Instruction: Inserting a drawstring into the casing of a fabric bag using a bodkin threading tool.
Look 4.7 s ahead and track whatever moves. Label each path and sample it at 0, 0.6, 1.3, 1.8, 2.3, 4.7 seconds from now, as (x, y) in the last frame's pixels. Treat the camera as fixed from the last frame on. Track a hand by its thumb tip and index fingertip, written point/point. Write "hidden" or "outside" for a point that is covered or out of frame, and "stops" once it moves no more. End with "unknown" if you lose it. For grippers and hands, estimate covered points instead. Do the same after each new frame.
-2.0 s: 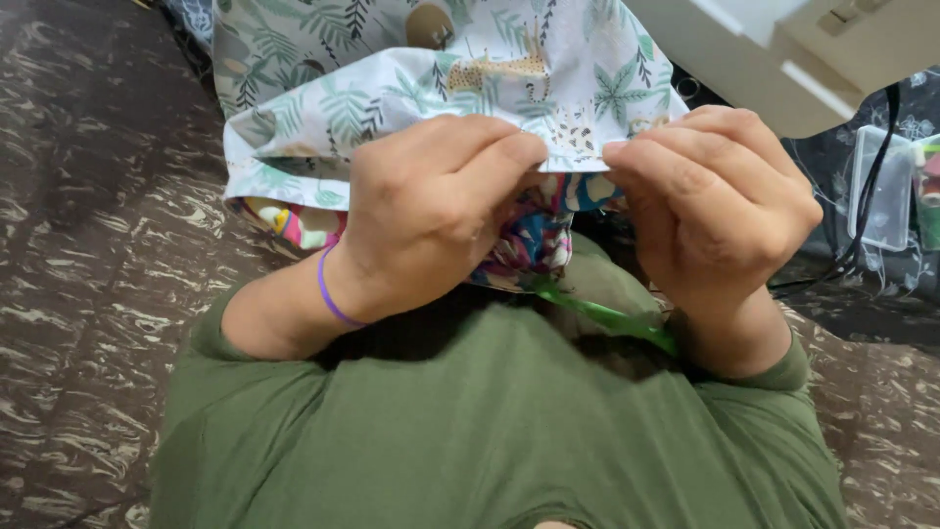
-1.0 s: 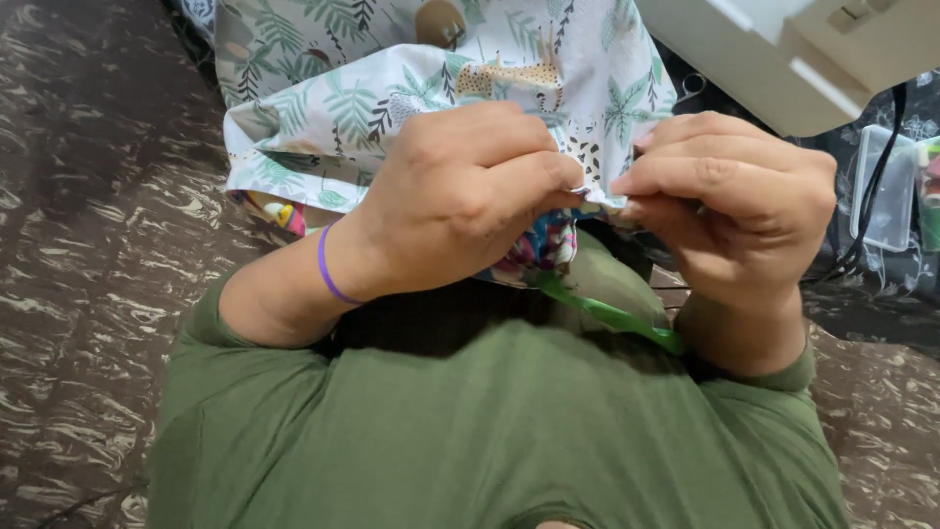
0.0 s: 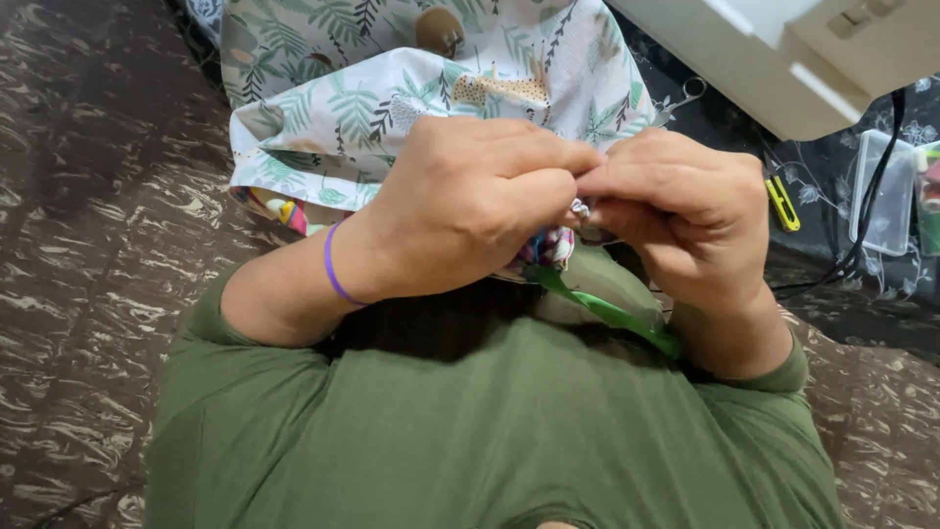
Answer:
leaf-print fabric bag with colorful lining: (441, 100) (453, 96) (444, 100) (445, 95) (489, 108) (642, 147)
green ribbon drawstring: (605, 310) (614, 315) (607, 315) (605, 316) (610, 330) (759, 328)
left hand: (574, 182)/(551, 198) (550, 164)/(544, 178) (545, 164)/(537, 166) (531, 172)/(523, 185) (493, 196)/(483, 188) outside/(473, 52)
right hand: (589, 205)/(581, 189) (618, 185)/(609, 177) (595, 190)/(588, 176) (583, 201)/(567, 176) (708, 149)/(665, 136) (735, 112)/outside

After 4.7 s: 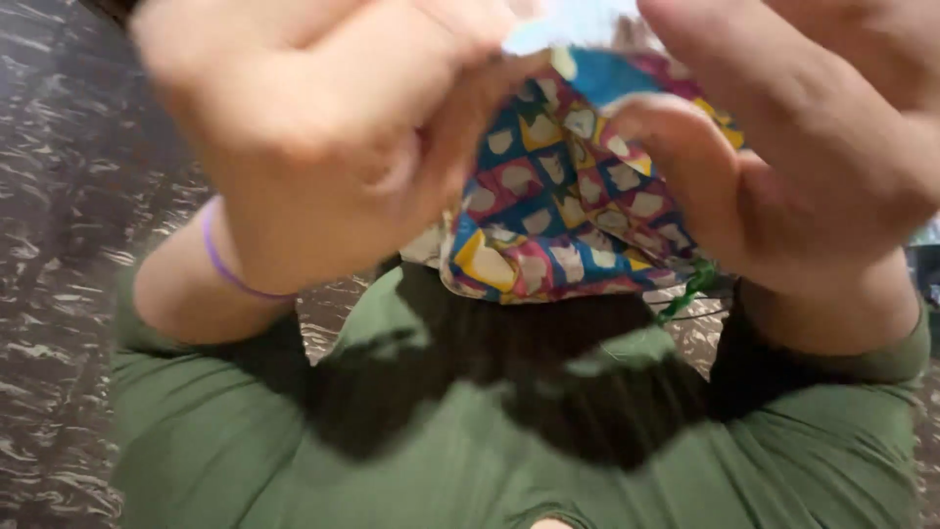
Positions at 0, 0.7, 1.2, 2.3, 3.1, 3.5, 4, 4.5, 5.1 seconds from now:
leaf-print fabric bag with colorful lining: (573, 147) (471, 61) (485, 67) (482, 87) (488, 88) (492, 88) stops
green ribbon drawstring: (687, 294) (619, 299) (645, 286) (626, 297) (623, 306) (631, 303) (658, 289) (645, 304) (649, 297)
left hand: (508, 3)/(424, 79) (460, 127)/(485, 96) (488, 147)/(545, 102) (492, 165)/(492, 141) (508, 185)/(505, 171) (493, 184)/(500, 159) (509, 172)/(513, 157) (522, 178)/(525, 156) (516, 164)/(522, 150)
right hand: (642, 111)/outside (587, 139)/(533, 93) (602, 149)/(555, 157) (603, 130)/(573, 124) (606, 142)/(566, 151) (590, 131)/(563, 165) (600, 104)/(574, 127) (593, 123)/(580, 144) (582, 114)/(580, 145)

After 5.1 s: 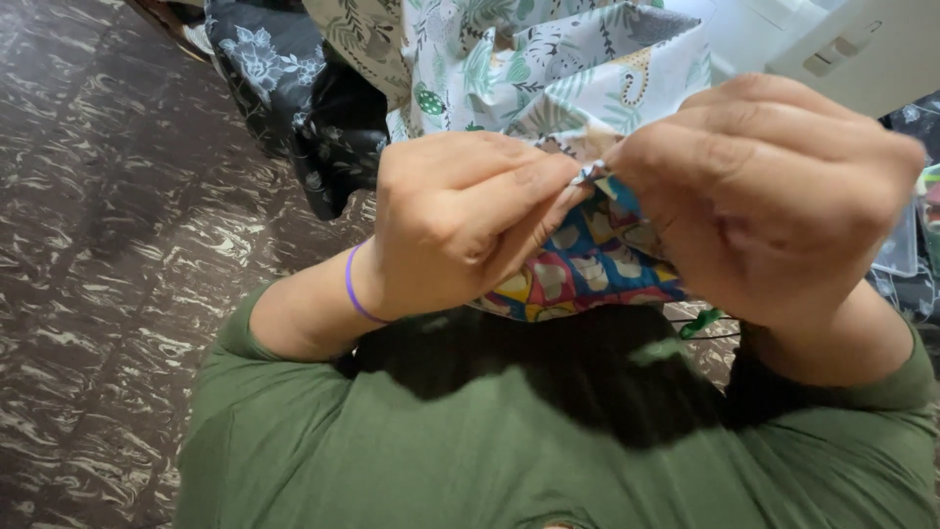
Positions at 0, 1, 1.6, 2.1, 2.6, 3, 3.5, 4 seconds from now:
green ribbon drawstring: (701, 322) (695, 318) (697, 319) (701, 315) (701, 312) (695, 308) (687, 314) (679, 317)
left hand: (572, 185)/(576, 171) (556, 178)/(567, 162) (562, 200)/(573, 183) (537, 195)/(556, 183) (560, 213)/(565, 199) (536, 207)/(565, 207) (563, 205)/(548, 199) (554, 208)/(558, 189)
right hand: (642, 139)/(634, 169) (611, 164)/(623, 154) (642, 160)/(613, 178) (651, 159)/(633, 169) (613, 230)/(596, 204) (586, 208)/(585, 189) (613, 180)/(606, 167) (576, 193)/(570, 174)

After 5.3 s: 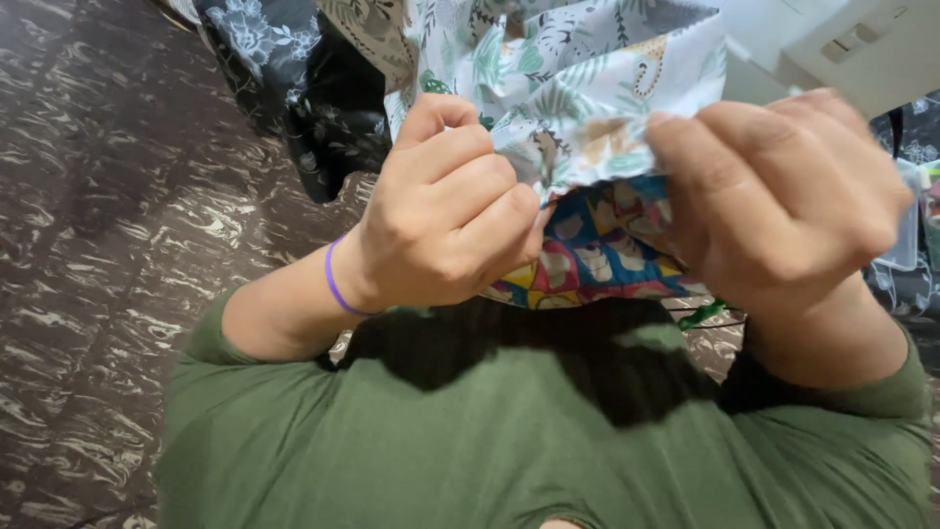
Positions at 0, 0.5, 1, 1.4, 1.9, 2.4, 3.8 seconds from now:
leaf-print fabric bag with colorful lining: (566, 118) (623, 123) (644, 153) (631, 156) (631, 141) (576, 92) (562, 114)
green ribbon drawstring: (705, 313) (733, 308) (744, 307) (769, 284) (749, 324) (738, 339) (707, 318)
left hand: (529, 186)/(491, 214) (481, 205)/(444, 231) (455, 261)/(403, 251) (422, 222)/(369, 218) (461, 144)/(445, 125) (523, 171)/(521, 143) (493, 160)/(493, 154)
right hand: (674, 180)/(654, 132) (895, 112)/(867, 4) (888, 142)/(880, 120) (874, 199)/(858, 192) (812, 267)/outside (575, 155)/(559, 112) (672, 71)/(634, 76)

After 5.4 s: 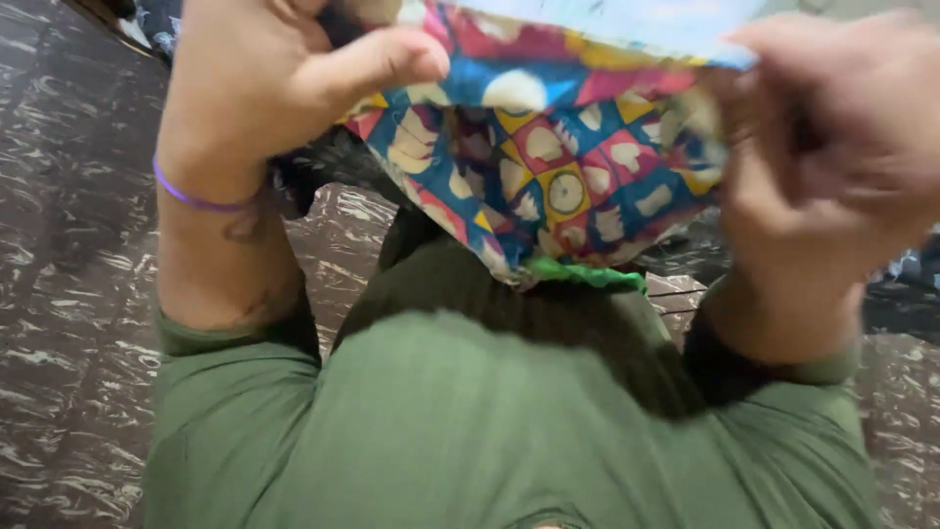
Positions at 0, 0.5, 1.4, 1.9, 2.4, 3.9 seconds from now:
leaf-print fabric bag with colorful lining: (543, 118) (553, 114) (526, 113) (530, 116) (534, 110) (512, 113)
green ribbon drawstring: (585, 275) (589, 252) (585, 253) (583, 250) (578, 246) (701, 251)
left hand: (447, 56)/(399, 65) (574, 169)/(565, 167) (576, 179)/(583, 152) (570, 161)/(551, 169) (549, 148)/(537, 174) (264, 50)/(263, 38)
right hand: (744, 48)/(736, 50) (608, 175)/(605, 176) (572, 214)/(577, 187) (598, 193)/(603, 170) (618, 173)/(606, 158) (742, 211)/(717, 182)

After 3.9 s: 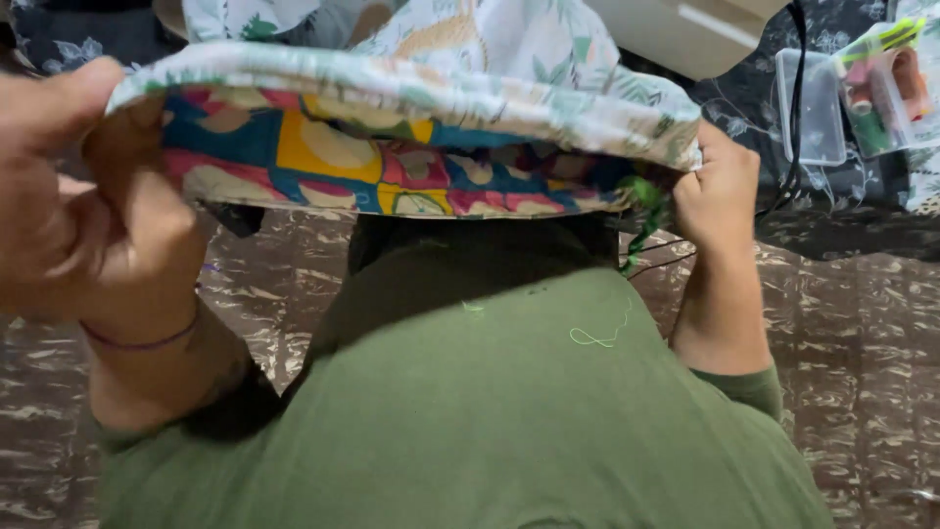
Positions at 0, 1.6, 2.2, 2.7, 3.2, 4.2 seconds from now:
leaf-print fabric bag with colorful lining: (426, 103) (400, 95) (451, 58) (416, 92) (365, 93) (367, 98)
green ribbon drawstring: (643, 220) (549, 265) (632, 237) (479, 250) (520, 239) (482, 240)
left hand: (106, 84)/(101, 69) (380, 177)/(372, 111) (522, 165)/(506, 114) (336, 154)/(303, 155) (509, 152)/(510, 147) (402, 158)/(435, 150)
right hand: (691, 164)/(664, 137) (441, 137)/(430, 146) outside (690, 112)/(671, 68) (588, 154)/(581, 143) (567, 158)/(573, 146)

